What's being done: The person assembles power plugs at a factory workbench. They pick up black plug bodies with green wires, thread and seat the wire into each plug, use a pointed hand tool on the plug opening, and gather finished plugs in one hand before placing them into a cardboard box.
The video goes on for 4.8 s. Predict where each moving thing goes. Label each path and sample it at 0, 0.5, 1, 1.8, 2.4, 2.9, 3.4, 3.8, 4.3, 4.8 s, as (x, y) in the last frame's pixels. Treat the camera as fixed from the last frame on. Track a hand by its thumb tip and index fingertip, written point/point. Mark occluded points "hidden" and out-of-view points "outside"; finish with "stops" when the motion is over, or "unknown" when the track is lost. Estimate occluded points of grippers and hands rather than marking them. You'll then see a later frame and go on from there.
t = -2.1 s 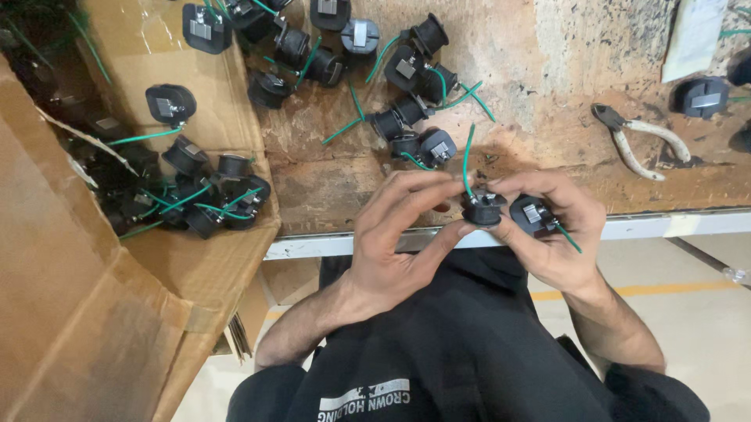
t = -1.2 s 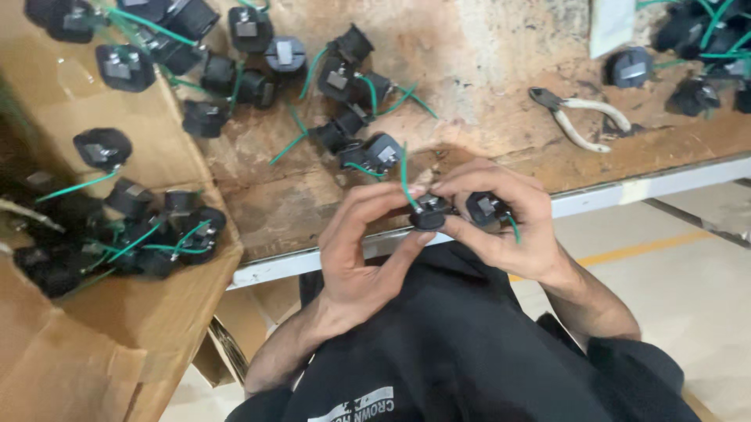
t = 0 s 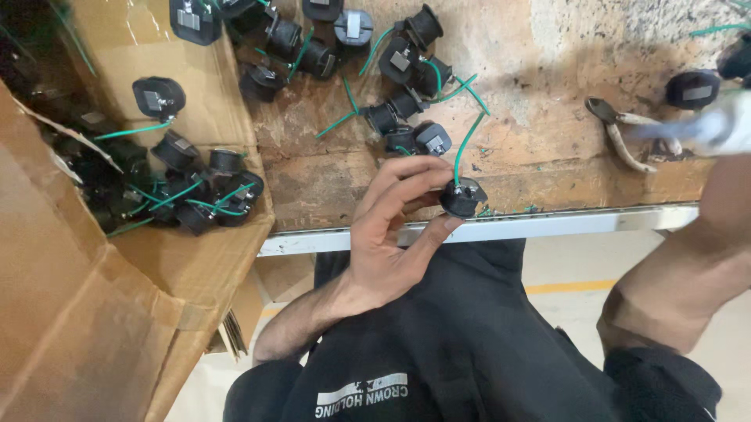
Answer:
black plug with green wire: (462, 197) (469, 200) (469, 200) (467, 200) (469, 202) (450, 212) (588, 160) hidden hidden hidden
pointed tool with white handle: (718, 127) (615, 181) (617, 184) (630, 178) (619, 183) (691, 29) (636, 9) stops
left hand: (454, 218)/(448, 171) (455, 220)/(459, 180) (457, 219)/(463, 179) (453, 221)/(450, 174) (458, 222)/(452, 173) (443, 231)/(441, 189) (474, 242)/(491, 194) (464, 229)/(473, 202) (401, 197)/(405, 184) (406, 182)/(395, 156)
right hand: (727, 132)/(709, 109) (625, 179)/(629, 166) (625, 179)/(632, 167) (673, 177)/(665, 162) (640, 185)/(646, 173) (657, 125)/(732, 83) (655, 168)/(657, 165) (735, 128)/outside (425, 111)/(419, 31) (305, 46)/outside

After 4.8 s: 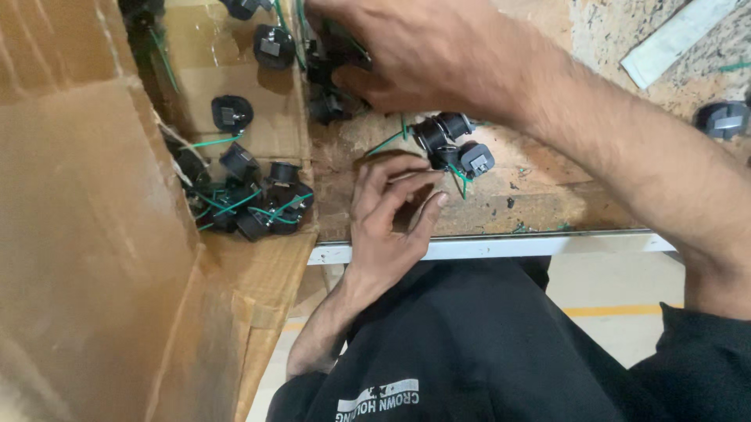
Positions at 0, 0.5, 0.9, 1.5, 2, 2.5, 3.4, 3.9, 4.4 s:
black plug with green wire: (478, 105) (478, 105) (478, 105) (536, 158) (545, 238) (519, 236) (536, 250) (560, 222) (590, 215)
black plug with green wire: (475, 159) (475, 159) (475, 159) (475, 159) (475, 159) (475, 159) (475, 159) (475, 159) (556, 191)
left hand: (444, 200)/(436, 175) (483, 227)/(439, 155) (453, 184)/(466, 122) (483, 231)/(485, 191) (511, 259)/(509, 215) (502, 250)/(505, 211) (495, 242)/(499, 218) unknown
right hand: (358, 74)/(348, 15) (618, 141)/(637, 104) (521, 175)/(554, 128) (504, 193)/(544, 143) (539, 256)/(565, 224) (519, 247)/(535, 217) (519, 266)/(538, 230) (520, 228)/(515, 213) (534, 216)/(560, 173)

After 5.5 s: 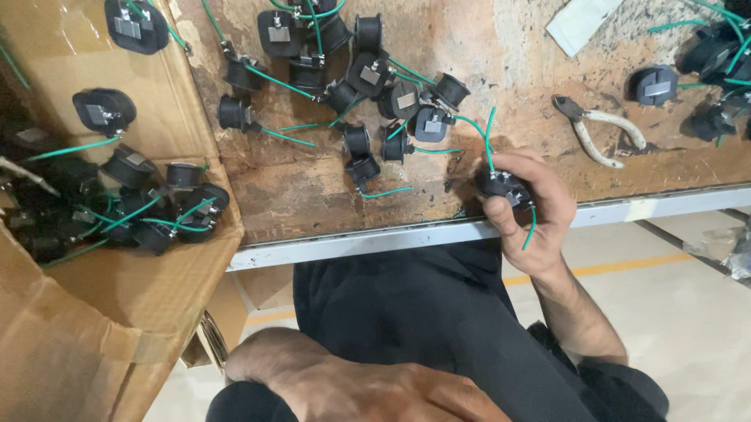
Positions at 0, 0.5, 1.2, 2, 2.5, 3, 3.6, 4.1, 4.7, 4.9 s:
black plug with green wire: (520, 197) (522, 199) (528, 206) (527, 204) (530, 204) (532, 202) (529, 200) (529, 201) (507, 225) (494, 213)
black plug with green wire: (498, 185) (502, 192) (507, 185) (505, 185) (507, 186) (507, 186) (505, 184) (508, 184) (472, 224) (450, 216)
left hand: outside outside/(508, 414) (502, 370)/(536, 360) (503, 405)/(487, 382) (530, 385)/(560, 371) (440, 353)/(425, 318) outside (452, 248)/(467, 248) outside outside
right hand: (484, 204)/(497, 163) (483, 211)/(512, 169) (507, 207)/(530, 169) (500, 204)/(523, 167) (503, 205)/(528, 165) (503, 206)/(529, 169) (503, 201)/(525, 165) (501, 196)/(527, 168) (458, 241)/(479, 195) (441, 222)/(462, 187)

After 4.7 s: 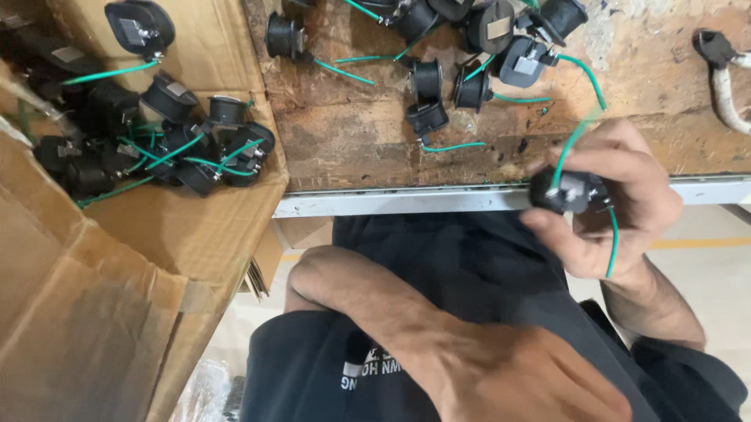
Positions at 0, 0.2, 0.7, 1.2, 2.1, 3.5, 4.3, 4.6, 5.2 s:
black plug with green wire: (595, 193) (582, 179) (581, 187) (627, 213) (633, 146) (600, 199) (544, 196) (568, 191) (566, 179)
black plug with green wire: (560, 191) (534, 179) (588, 155) (648, 185) hidden hidden (550, 193) (554, 185) (561, 170)
gray-topped plug with green wire: (522, 61) (522, 61) (522, 61) (522, 61) (561, 84) (563, 208) (509, 183) (543, 186) (524, 172)
left hand: outside/(598, 413) outside/(576, 414) (561, 410)/(568, 406) (483, 204)/(487, 195) (471, 176)/(481, 152) (475, 197)/(490, 160) (497, 190)/(494, 163) (514, 203)/(517, 154) (504, 191)/(516, 149)
right hand: (528, 207)/(564, 155) (510, 184)/(546, 143) (616, 182)/(586, 129) (669, 280)/(668, 179) (569, 124)/(610, 65) (556, 253)/(528, 188) (483, 198)/(511, 152) (540, 218)/(521, 153) (507, 193)/(538, 141)

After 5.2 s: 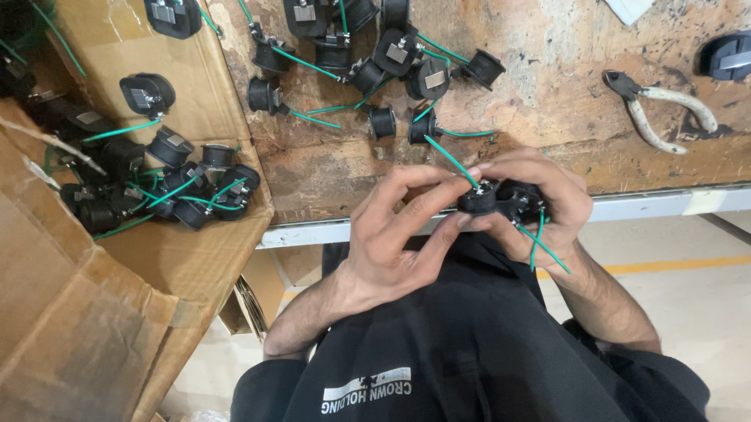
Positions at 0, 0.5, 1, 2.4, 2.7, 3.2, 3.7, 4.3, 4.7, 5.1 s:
black plug with green wire: (521, 203) (527, 204) (527, 208) (525, 217) (518, 211) (531, 205) (529, 202) (528, 202) (538, 219) (542, 239)
black plug with green wire: (516, 195) (521, 191) (524, 191) (523, 210) (516, 207) (526, 199) (526, 197) (527, 197) (539, 205) (546, 218)
gray-topped plug with green wire: (476, 198) (483, 198) (488, 201) (518, 188) (507, 185) hidden hidden hidden (543, 184) (551, 182)
black plug with green wire: (422, 127) (422, 127) (422, 127) (452, 189) (465, 194) (483, 188) (482, 191) (487, 193) (494, 185) (545, 203)
left hand: (465, 215)/(465, 178) (465, 215)/(461, 190) (459, 204)/(468, 187) (438, 188)/(439, 165) (462, 206)/(446, 168) (464, 205)/(464, 165) (464, 209)/(458, 190) (456, 203)/(476, 174) (467, 185)/(500, 152) (501, 218)/(515, 177)
right hand: (472, 218)/(494, 171) (493, 229)/(514, 168) (481, 225)/(500, 170) (474, 226)/(515, 188) (461, 220)/(497, 183) (483, 207)/(509, 170) (478, 202)/(501, 165) (475, 202)/(501, 166) (569, 216)/(563, 182) (585, 230)/(544, 181)

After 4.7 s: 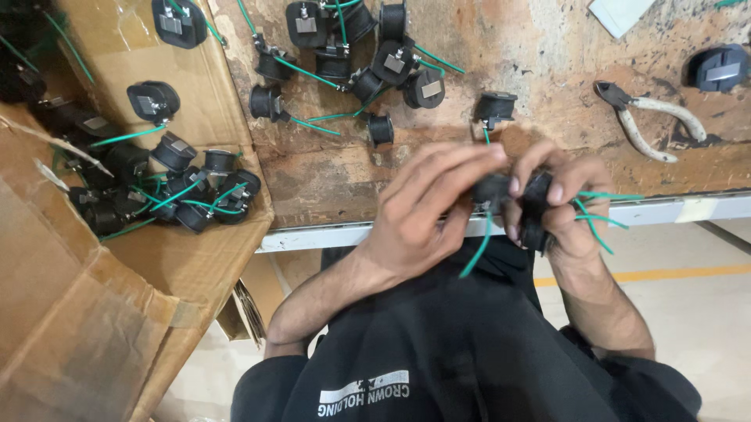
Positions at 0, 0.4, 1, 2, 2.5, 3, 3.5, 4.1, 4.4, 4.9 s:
black plug with green wire: (534, 225) (538, 245) (540, 233) (515, 252) (510, 253) (511, 244) (519, 239) (525, 235) (535, 230) (537, 226)
black plug with green wire: (535, 211) (541, 224) (543, 215) (518, 233) (511, 238) (509, 232) (506, 225) (508, 220) (518, 210) (520, 205)
gray-topped plug with green wire: (537, 191) (545, 189) (554, 186) hidden hidden hidden hidden hidden hidden hidden
black plug with green wire: (489, 191) (540, 209) (531, 223) (509, 245) (504, 244) (505, 238) (516, 233) (519, 226) (527, 218) (530, 214)
black plug with green wire: (496, 108) (496, 108) (473, 172) (501, 199) (485, 202) (504, 192) (506, 193) (506, 182) (516, 167) (518, 163)
black plug with green wire: (379, 129) (379, 129) (379, 129) (379, 129) (379, 129) (379, 129) (379, 129) (423, 164) (442, 157) (448, 160)
left hand: (464, 191)/(495, 160) (496, 224)/(509, 184) (467, 164)/(468, 143) (497, 228)/(494, 166) (484, 215)/(490, 165) (486, 214)/(486, 176) (431, 190)/(411, 161) (434, 184)/(399, 148) (443, 179)/(428, 126) (432, 182)/(438, 118)
right hand: (564, 222)/(558, 189) (579, 235)/(539, 188) (560, 217)/(558, 198) (519, 213)/(499, 175) (521, 211)/(478, 177) (540, 198)/(477, 203) (559, 183)/(491, 175) (581, 154)/(492, 166) (588, 136)/(508, 156) (584, 145)/(515, 150)

